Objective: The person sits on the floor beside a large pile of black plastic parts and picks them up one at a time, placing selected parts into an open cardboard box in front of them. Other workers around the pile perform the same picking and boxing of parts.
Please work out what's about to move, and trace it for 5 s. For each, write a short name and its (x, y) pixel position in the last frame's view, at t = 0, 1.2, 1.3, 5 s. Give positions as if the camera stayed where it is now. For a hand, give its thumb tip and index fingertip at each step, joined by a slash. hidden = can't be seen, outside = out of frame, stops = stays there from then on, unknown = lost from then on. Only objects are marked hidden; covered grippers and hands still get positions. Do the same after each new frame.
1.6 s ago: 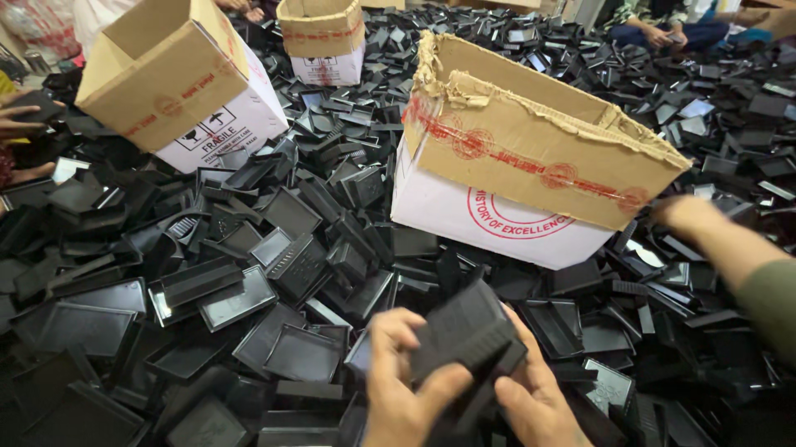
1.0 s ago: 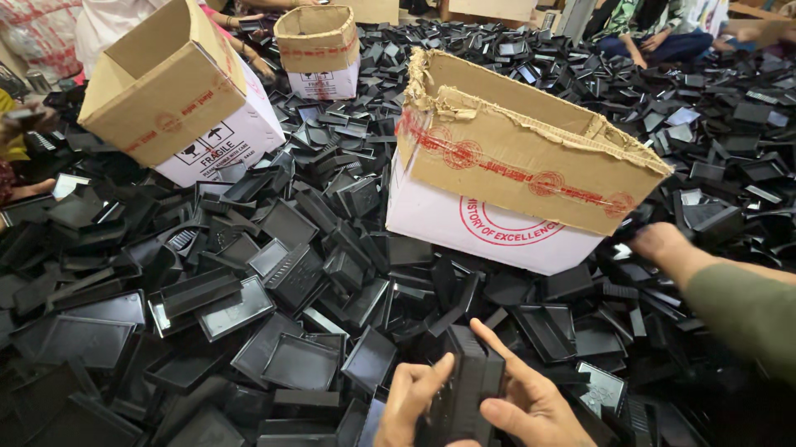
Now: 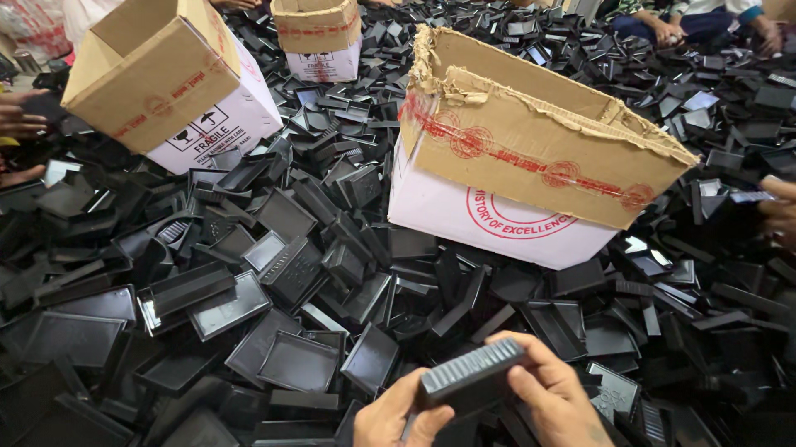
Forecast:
black ribbed plastic case half: hidden (317, 278) (313, 304) hidden
left hand: (449, 404)/(435, 368) (327, 303)/(305, 264) (318, 321)/(309, 281) (491, 340)/(460, 295)
right hand: (511, 375)/(498, 340) (464, 431)/(485, 401) (454, 435)/(473, 403) unknown

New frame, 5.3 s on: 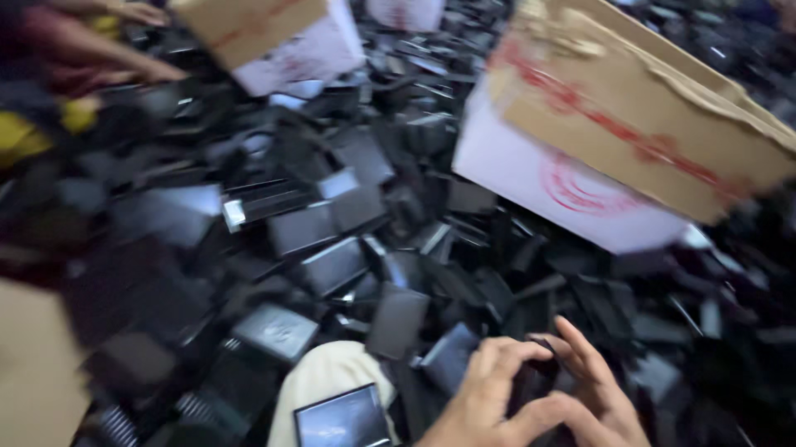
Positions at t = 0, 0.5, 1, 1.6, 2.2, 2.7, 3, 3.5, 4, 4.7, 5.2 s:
black plastic lid: (535, 379) (636, 411) (534, 408) hidden hidden hidden hidden hidden hidden hidden hidden
black ribbed plastic case: hidden (349, 259) (363, 319) (517, 407) outside hidden hidden hidden hidden hidden hidden
left hand: (557, 416)/(538, 348) (359, 270)/(339, 253) (404, 362)/(380, 288) (494, 408)/(499, 386) (411, 302)/(420, 276) (423, 246)/(420, 237) (447, 253)/(426, 220) (500, 378)/(506, 329) (498, 381)/(514, 341) (427, 223)/(420, 192) (444, 321)/(450, 283)
right hand: (558, 396)/(565, 323) (655, 419)/(664, 370) (576, 405)/(548, 358) (562, 402)/(518, 359) outside (509, 343)/(505, 294) (481, 348)/(495, 304) (533, 393)/(548, 321) (566, 392)/(578, 337) (458, 349)/(470, 292) (551, 382)/(552, 290)

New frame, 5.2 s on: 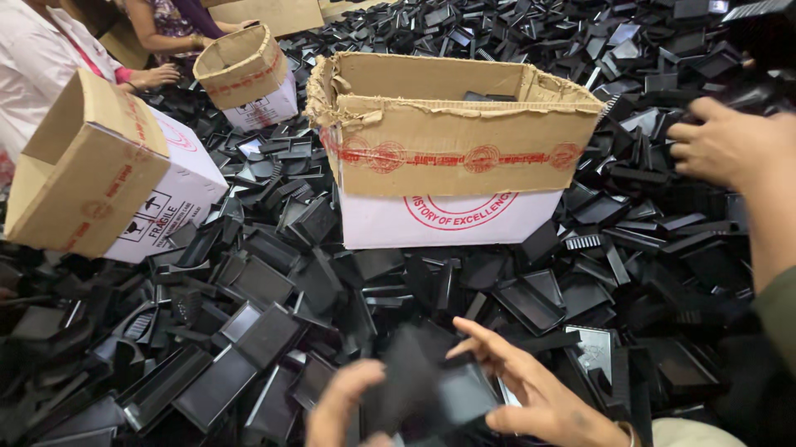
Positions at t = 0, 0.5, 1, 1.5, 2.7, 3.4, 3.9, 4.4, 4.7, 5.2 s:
black ribbed plastic case: (408, 382) (467, 407) (454, 410) hidden hidden hidden hidden hidden hidden hidden
black ribbed plastic case half: hidden hidden hidden hidden (364, 406) (440, 424) (432, 431) (416, 438) (444, 431) (452, 431)
black plastic lid: hidden hidden hidden hidden (420, 387) (465, 412) (455, 425) (448, 430) (471, 426) hidden
left hand: (387, 407)/(378, 363) (441, 415)/(449, 405) (431, 424)/(433, 392) (299, 318)/(281, 289) (382, 434)/(343, 373) (426, 428)/(413, 404) (422, 443)/(406, 414) outside/(408, 418) (430, 441)/(426, 414) (431, 420)/(432, 407)
right hand: (493, 423)/(463, 324) outside/(508, 318) (479, 398)/(467, 368) (420, 366)/(428, 318) (436, 431)/(433, 375) outside/(447, 398) (464, 416)/(448, 401) (461, 441)/(443, 405) (479, 433)/(461, 400) outside/(462, 387)

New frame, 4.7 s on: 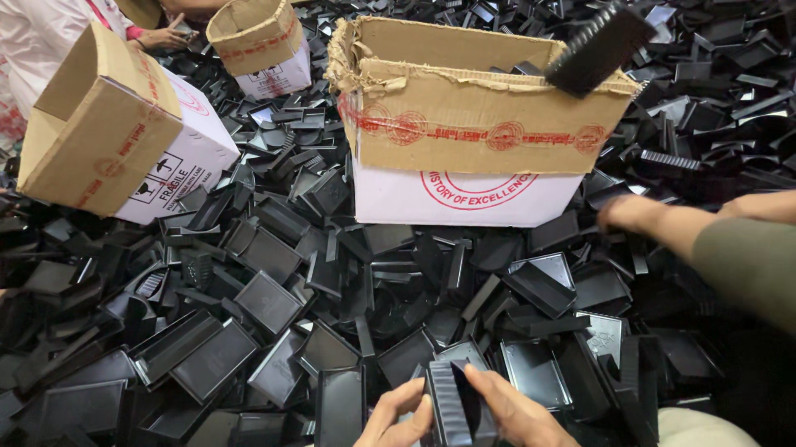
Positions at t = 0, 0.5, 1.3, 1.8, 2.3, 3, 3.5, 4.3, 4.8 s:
black ribbed plastic case half: (448, 405) (456, 405) (458, 409) (463, 411) (451, 398) hidden hidden hidden hidden
black ribbed plastic case half: hidden hidden hidden hidden hidden (323, 374) (290, 395) (306, 415) (441, 405)
black plastic lid: hidden hidden hidden hidden hidden (408, 364) (400, 369) (387, 385) (482, 406)
left hand: (434, 414)/(431, 388) (435, 394)/(436, 382) (429, 424)/(436, 398) (449, 390)/(464, 389) (445, 421)/(428, 372) (364, 410)/(332, 361) (274, 405)/(253, 382) (341, 431)/(330, 390) outside/(425, 401)
right hand: (484, 409)/(466, 377) (487, 436)/(470, 364) outside/(457, 365) (477, 445)/(460, 366) (491, 390)/(480, 354) (428, 391)/(418, 331) (389, 364)/(397, 342) (398, 387)/(403, 372) (514, 370)/(468, 342)

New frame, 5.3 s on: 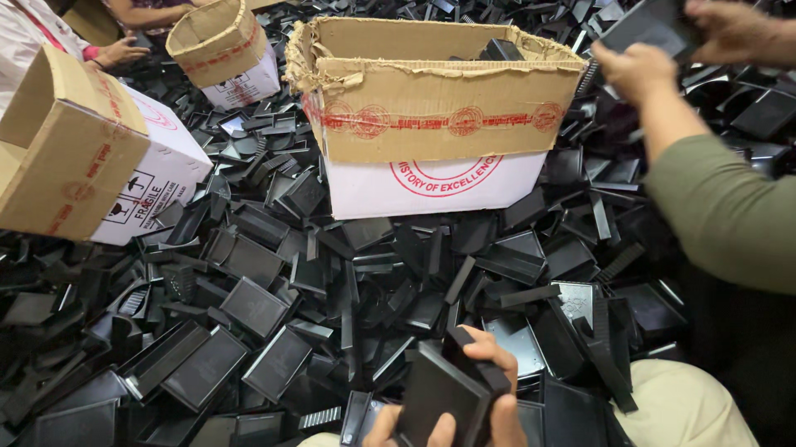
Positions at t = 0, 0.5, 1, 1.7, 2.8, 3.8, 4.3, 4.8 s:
black ribbed plastic case half: (438, 400) (457, 376) (422, 350) hidden hidden hidden hidden hidden
black ribbed plastic case: hidden hidden hidden hidden (432, 387) (470, 27) hidden hidden
left hand: (454, 401)/(444, 387) (460, 385)/(448, 365) (415, 398)/(386, 358) (334, 426)/(323, 403) (426, 424)/(406, 370) (273, 253)/(277, 244) (269, 244)/(265, 233) (306, 366)/(300, 322)
right hand: (558, 335)/(502, 303) (504, 348)/(465, 324) (441, 327)/(426, 300) (424, 392)/(434, 382) (473, 414)/(449, 312) (428, 187)/(422, 170) (429, 362)/(427, 342) (472, 357)/(437, 311)

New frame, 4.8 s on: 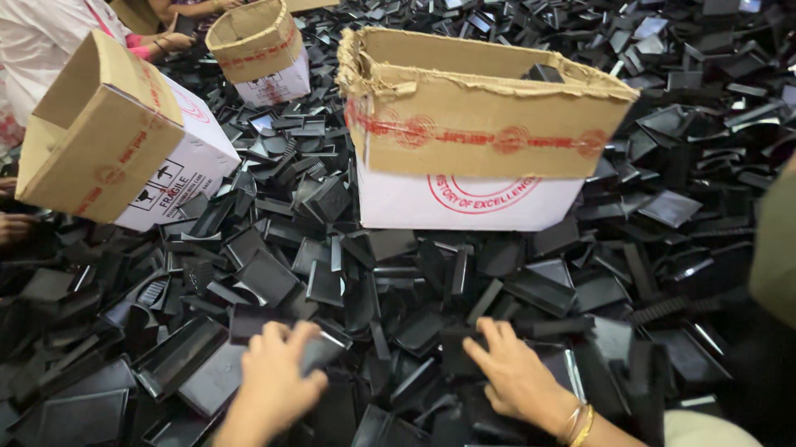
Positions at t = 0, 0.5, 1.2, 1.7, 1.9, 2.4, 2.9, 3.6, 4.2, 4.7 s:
black ribbed plastic case: hidden (437, 400) (342, 423) (467, 422) (469, 423) (475, 404) (503, 87) hidden hidden hidden
black ribbed plastic case half: hidden hidden hidden hidden hidden hidden hidden outside (397, 414) (434, 424)
black plastic lid: hidden hidden hidden hidden hidden hidden hidden (459, 434) (462, 419) (469, 418)
left hand: (319, 377)/(318, 330) (449, 431)/(392, 354) (381, 439)/(307, 396) outside/(441, 406) outside/(438, 414) (455, 439)/(447, 405) (307, 420)/(300, 403) outside outside/(414, 444) outside/(422, 401)
right hand: (493, 386)/(460, 334) (495, 441)/(466, 364) (482, 396)/(454, 342) outside/(472, 358) outside/(472, 366) (513, 401)/(495, 335) (495, 166)/(526, 128) outside/(442, 404) (482, 430)/(452, 360) (470, 429)/(449, 372)

